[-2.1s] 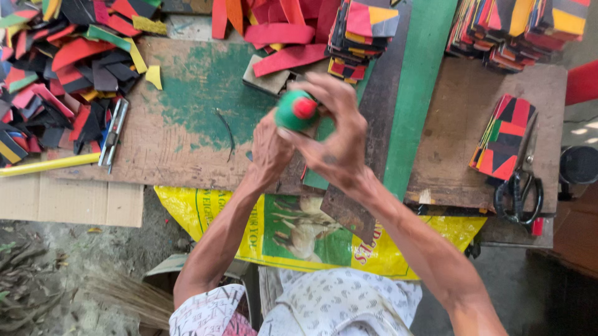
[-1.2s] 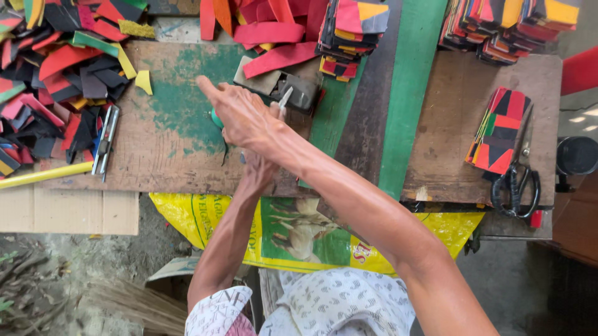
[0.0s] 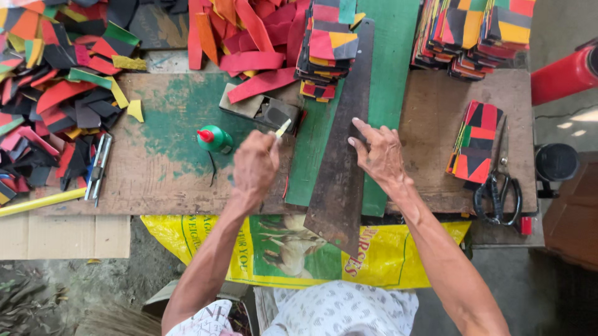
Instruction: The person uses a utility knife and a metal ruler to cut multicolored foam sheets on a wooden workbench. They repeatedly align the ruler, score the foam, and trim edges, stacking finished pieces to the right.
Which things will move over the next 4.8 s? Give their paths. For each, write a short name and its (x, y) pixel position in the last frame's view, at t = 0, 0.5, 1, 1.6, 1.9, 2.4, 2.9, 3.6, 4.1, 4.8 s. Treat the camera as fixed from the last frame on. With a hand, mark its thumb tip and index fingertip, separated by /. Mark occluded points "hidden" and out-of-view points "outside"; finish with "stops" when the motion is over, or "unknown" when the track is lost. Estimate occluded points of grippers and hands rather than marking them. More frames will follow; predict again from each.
light blue utility knife: (277, 136) (262, 125) (271, 154) (263, 148) (273, 151) (262, 149) (265, 153) (269, 128) (285, 156) (276, 215)
patchwork foam sheet with green patch: (334, 35) (334, 35) (334, 35) (334, 35) (334, 35) (334, 35) (337, 30) (376, 168) (369, 171) (375, 171)
left hand: (277, 138)/(272, 137) (270, 134)/(264, 137) (274, 132)/(281, 144) (265, 123)/(273, 138) (272, 129)/(278, 141) (264, 127)/(272, 140) (264, 130)/(272, 143) (272, 138)/(267, 139) (282, 148)/(285, 163) (296, 210)/(285, 209)
right hand: (353, 142)/(355, 119) (352, 143)/(355, 121) (351, 140)/(355, 116) (350, 141)/(354, 118) (350, 139)/(355, 117) (370, 79)/(368, 87) (357, 39)/(363, 44) (383, 145)/(388, 124) (376, 151)/(392, 123) (391, 146)/(400, 124)

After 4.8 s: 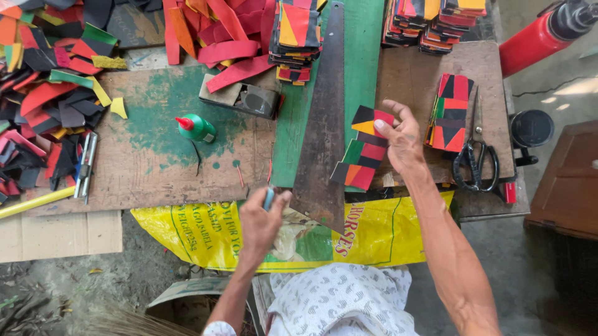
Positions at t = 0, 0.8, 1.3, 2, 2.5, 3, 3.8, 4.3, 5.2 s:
light blue utility knife: (269, 199) (250, 198) (257, 201) (295, 206) (300, 206) (298, 202) stops
dark metal saw blade ruler: (324, 129) (285, 128) (291, 127) (335, 131) stops
patchwork foam sheet with green patch: (363, 148) (340, 137) (325, 135) (309, 128) stops
left hand: (288, 192)/(278, 193) (258, 188)/(266, 185) (265, 188)/(271, 187) (312, 202)/(314, 197) (314, 201)/(314, 195) (312, 195)/(314, 198) stops
right hand: (377, 122)/(385, 100) (337, 182)/(351, 147) (331, 179)/(339, 146) (360, 136)/(360, 117) (329, 123)/(331, 105) (327, 123)/(328, 102) (330, 124)/(328, 103) (329, 127)/(327, 106) (319, 160)/(324, 105)

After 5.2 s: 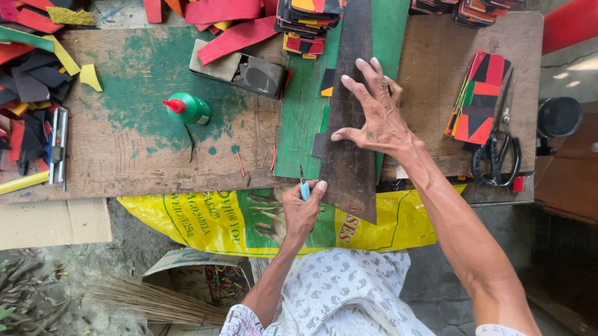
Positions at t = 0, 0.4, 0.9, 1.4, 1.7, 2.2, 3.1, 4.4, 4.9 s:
light blue utility knife: (305, 190) (304, 190) (280, 198) (328, 86) (326, 87) (329, 87) (322, 114) (315, 178) (324, 93)
left hand: (323, 183)/(324, 185) (322, 183)/(323, 186) (295, 187)/(294, 179) (331, 84)/(331, 77) (329, 87)/(329, 87) (331, 90)/(327, 97) (325, 127)/(322, 121) (318, 187)/(314, 172) (327, 96)/(324, 102)
right hand: (333, 145)/(344, 80) (332, 142)/(344, 79) (330, 132)/(345, 76) (333, 145)/(341, 80) (333, 145)/(341, 81) (334, 142)/(340, 82) (338, 143)/(336, 83) (329, 151)/(338, 80) (331, 146)/(337, 80)

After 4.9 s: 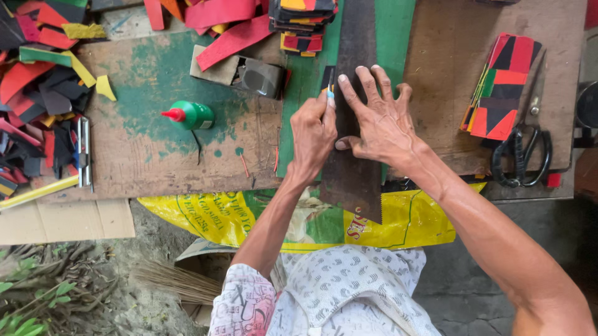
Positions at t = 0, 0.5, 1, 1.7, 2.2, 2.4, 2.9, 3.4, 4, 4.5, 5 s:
light blue utility knife: (330, 95) (335, 88) (336, 96) (330, 128) (331, 135) (329, 150) (328, 159) (321, 184) (312, 130) (294, 126) (330, 101)
thin multicolored foam offcut strip: hidden hidden hidden hidden hidden hidden hidden hidden hidden (319, 115) (328, 81)
left hand: (332, 99)/(330, 105) (337, 96)/(334, 99) (336, 109)/(335, 101) (331, 140)/(329, 134) (335, 150)/(329, 138) (332, 161)/(328, 151) (332, 174)/(326, 154) (323, 199)/(319, 181) (325, 129)/(318, 143) (303, 123)/(292, 125) (333, 103)/(336, 99)
right hand: (341, 148)/(344, 79) (346, 144)/(344, 81) (355, 145)/(345, 81) (344, 147)/(334, 88) (339, 153)/(334, 89) (340, 153)/(334, 90) (341, 153)/(336, 88) (337, 153)/(333, 89) (337, 151)/(345, 81) (336, 153)/(345, 82) (344, 149)/(342, 85)

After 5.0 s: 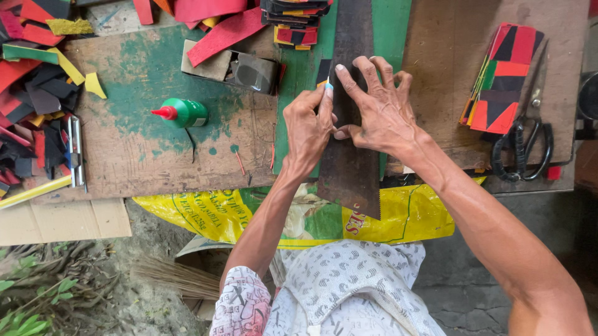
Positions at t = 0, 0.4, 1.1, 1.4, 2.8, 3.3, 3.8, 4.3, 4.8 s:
light blue utility knife: (328, 88) (328, 85) (330, 76) (328, 85) (335, 69) (334, 73) (330, 85) (288, 154) (292, 210)
left hand: (331, 90)/(334, 86) (330, 87)/(328, 92) (332, 82)/(330, 86) (330, 89)/(329, 88) (335, 73)/(334, 76) (335, 78)/(331, 77) (333, 99)/(328, 97) (305, 149)/(286, 136) (305, 189)/(306, 182)
right hand: (343, 138)/(341, 70) (342, 140)/(341, 70) (341, 137)/(340, 67) (342, 138)/(340, 67) (344, 128)/(342, 65) (345, 124)/(343, 62) (351, 121)/(340, 63) (340, 131)/(337, 47) (396, 72)/(385, 49)

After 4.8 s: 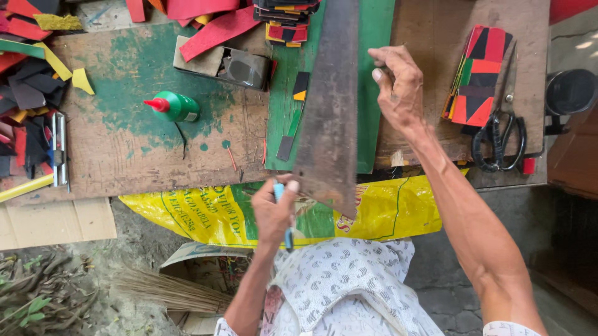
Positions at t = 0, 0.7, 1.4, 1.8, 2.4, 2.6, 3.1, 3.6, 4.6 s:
light blue utility knife: (282, 203) (285, 195) (293, 191) (297, 193) (295, 193) (292, 201) (273, 208) (263, 200) (306, 206)
dark metal saw blade ruler: (332, 101) (337, 91) (347, 96) (350, 97) (352, 89) (346, 97) (308, 98) (298, 98) (350, 108)
patchwork foam sheet with green patch: hidden (477, 77) (463, 79) stops
red, yellow and black patchwork foam sheet: hidden hidden outside outside outside outside (380, 93) (340, 107) (314, 100)
left hand: (296, 183)/(296, 177) (298, 180)/(298, 175) (312, 175)/(307, 177) (314, 176)/(310, 178) (312, 173)/(310, 176) (307, 178)/(308, 176) (278, 181)/(285, 177) (266, 176)/(278, 169) (317, 188)/(318, 181)
right hand: (378, 72)/(368, 50) (490, 48)/(506, 32) outside outside outside outside (402, 53)/(408, 32) (345, 159)/(352, 119) (358, 95)/(363, 72)

